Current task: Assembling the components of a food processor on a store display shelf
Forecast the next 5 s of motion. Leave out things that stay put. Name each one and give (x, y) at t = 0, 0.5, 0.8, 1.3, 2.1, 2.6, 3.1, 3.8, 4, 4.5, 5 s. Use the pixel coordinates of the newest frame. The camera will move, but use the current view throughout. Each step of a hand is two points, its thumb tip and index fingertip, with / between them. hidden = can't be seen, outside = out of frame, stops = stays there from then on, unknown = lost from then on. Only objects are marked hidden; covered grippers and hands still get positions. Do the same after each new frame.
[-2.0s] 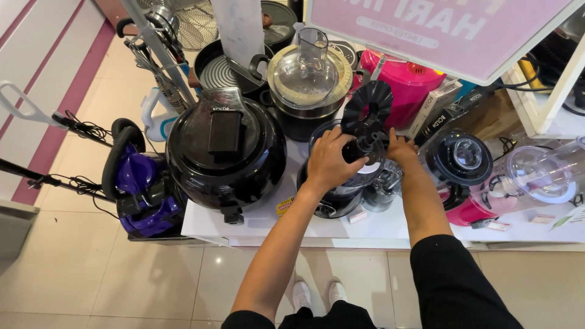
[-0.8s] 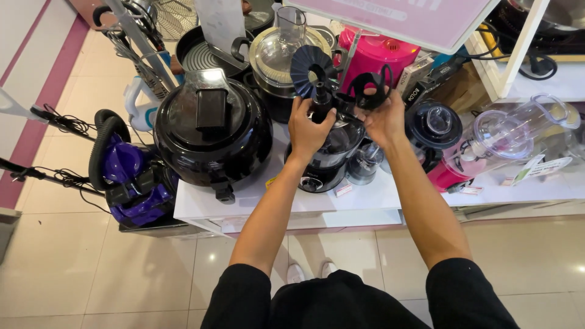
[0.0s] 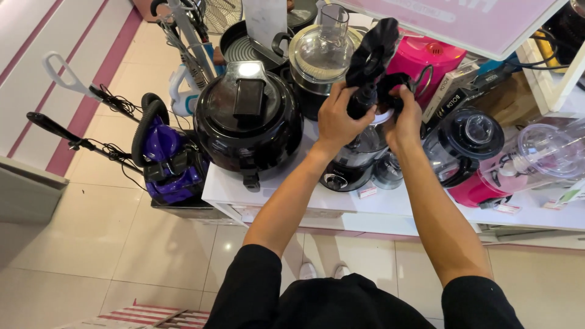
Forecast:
black fluted whisk disc: (373, 53) (333, 54) (346, 63) hidden hidden hidden hidden hidden hidden hidden hidden
black spindle shaft: (362, 100) (329, 91) (334, 92) (345, 106) (331, 85) (341, 98) (328, 118) (344, 118) (344, 118) (344, 118) hidden
black curved blade attachment: (393, 91) (360, 82) (373, 88) (381, 97) (369, 119) hidden hidden hidden hidden hidden hidden
left hand: (376, 108)/(358, 92) (347, 97)/(337, 87) (352, 104)/(345, 93) (360, 121)/(356, 121) (361, 92)/(339, 85) (364, 103)/(344, 89) (364, 114)/(335, 87) (442, 110)/(435, 90) (402, 117)/(395, 120) (400, 115)/(400, 102) (404, 95)/(404, 81)
right hand: (402, 86)/(393, 94) (354, 84)/(357, 80) (363, 96)/(372, 84) (374, 102)/(386, 94) (366, 129)/(384, 115) (403, 98)/(404, 100) (390, 121)/(397, 119) (391, 130)/(398, 122) (390, 128)/(400, 119) (411, 102)/(417, 99) (378, 132)/(391, 118)

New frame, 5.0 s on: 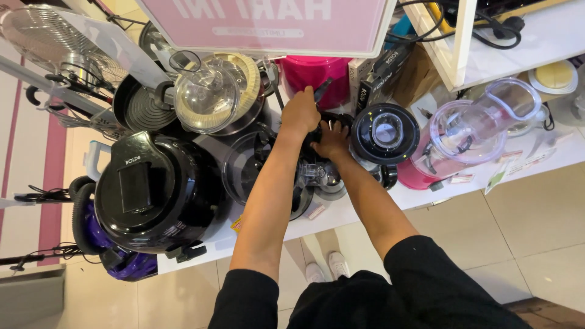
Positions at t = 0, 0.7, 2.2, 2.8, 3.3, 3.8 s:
black round ridged disc: (321, 91) (316, 91) (225, 131) (223, 158) (225, 187) hidden
left hand: (311, 111)/(309, 93) (306, 111)/(304, 92) (226, 143)/(210, 133) (230, 155)/(220, 151) (233, 218)/(203, 192) (230, 288)/(234, 273)
right hand: (312, 144)/(322, 122) (317, 132)/(324, 127) (281, 143)/(274, 114) (246, 169)/(247, 144) (239, 201)/(226, 176) (251, 219)/(237, 195)

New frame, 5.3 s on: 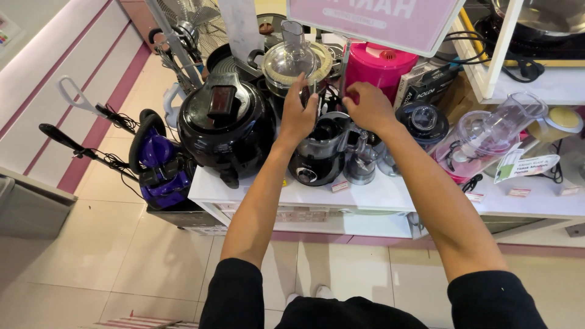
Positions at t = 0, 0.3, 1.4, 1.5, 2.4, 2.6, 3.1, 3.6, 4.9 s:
black slicing disc with metal blade: hidden (318, 107) (325, 99) (326, 96) (326, 98) (326, 96) (323, 99) (323, 99) hidden
left hand: (316, 96)/(305, 73) (311, 106)/(302, 92) (319, 113)/(302, 90) (315, 108)/(302, 90) (311, 110)/(307, 100) (313, 108)/(308, 101) (317, 114)/(313, 100) (316, 115)/(311, 100) (304, 94)/(292, 77)
right hand: (344, 100)/(346, 92) (341, 112)/(340, 109) (333, 99)/(337, 93) (323, 101)/(327, 88) (320, 120)/(330, 107) (330, 109)/(336, 116) (347, 83)/(351, 107) (388, 74)/(372, 94) (316, 110)/(315, 96)

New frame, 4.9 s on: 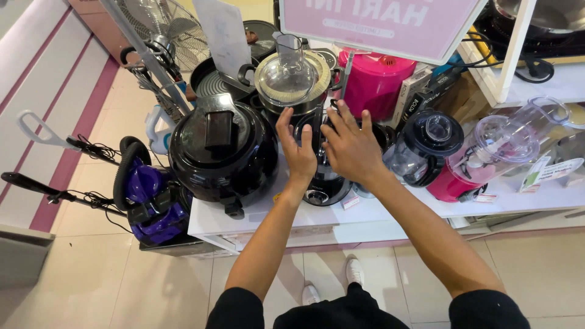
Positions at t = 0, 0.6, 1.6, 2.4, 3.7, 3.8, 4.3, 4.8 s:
left hand: (312, 125)/(295, 106) (345, 116)/(349, 92) (344, 114)/(354, 84) (346, 117)/(358, 86) (321, 121)/(316, 108) (323, 119)/(318, 106) (313, 161)/(296, 145) (331, 151)/(323, 135)
right hand: (324, 139)/(322, 123) (318, 139)/(329, 121) (339, 119)/(339, 106) (357, 120)/(361, 106) (328, 125)/(329, 123) (330, 114)/(329, 118) (328, 120)/(330, 122) (325, 114)/(327, 116)

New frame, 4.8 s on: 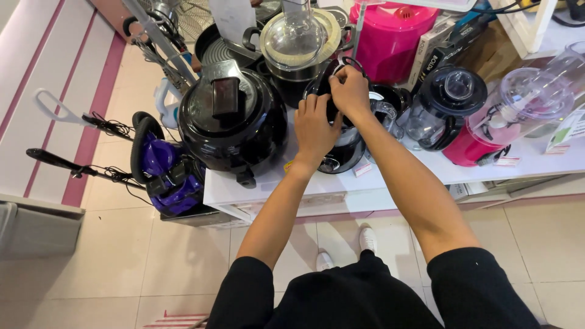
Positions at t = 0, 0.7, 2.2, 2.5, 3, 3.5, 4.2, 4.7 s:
black round ridged disc: (327, 87) (328, 64) (324, 76) (327, 77) (327, 77) (326, 77) (328, 87) (328, 87)
left hand: (338, 116)/(329, 99) (333, 70)/(331, 71) (327, 80)/(321, 65) (331, 82)/(322, 66) (328, 84)/(321, 64) (327, 85)/(321, 67) (370, 101)/(374, 84) (375, 85)/(377, 71)
right hand: (332, 77)/(333, 79) (339, 72)/(333, 66) (332, 80)/(338, 83) (341, 83)/(339, 83) (343, 99)/(343, 98) (342, 96)/(343, 93) (393, 73)/(394, 81) (376, 64)/(368, 65)

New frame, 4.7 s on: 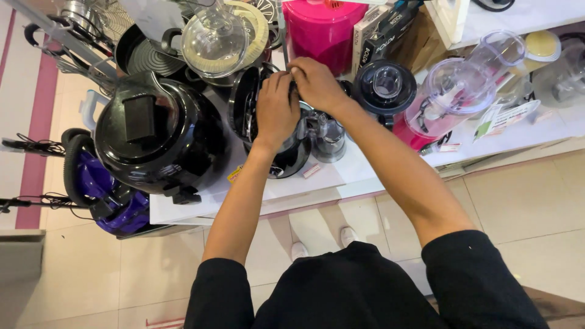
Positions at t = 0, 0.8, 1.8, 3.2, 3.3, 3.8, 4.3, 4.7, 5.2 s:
black round ridged disc: (247, 99) (248, 92) (246, 90) (242, 75) (241, 77) (231, 79) (229, 68) (224, 65) (220, 71)
left hand: (293, 91)/(293, 76) (270, 108)/(269, 93) (242, 106)/(221, 95) (245, 89)/(227, 63) (247, 90)/(227, 62) (244, 94)/(225, 67) (247, 84)/(222, 59) (245, 85)/(216, 60) (243, 88)/(209, 66)
right hand: (293, 68)/(286, 68) (270, 102)/(261, 85) (260, 81)/(242, 64) (260, 72)/(256, 59) (255, 75)/(253, 58) (261, 76)/(251, 51) (245, 58)/(242, 39) (236, 56)/(225, 52) (225, 74)/(215, 66)

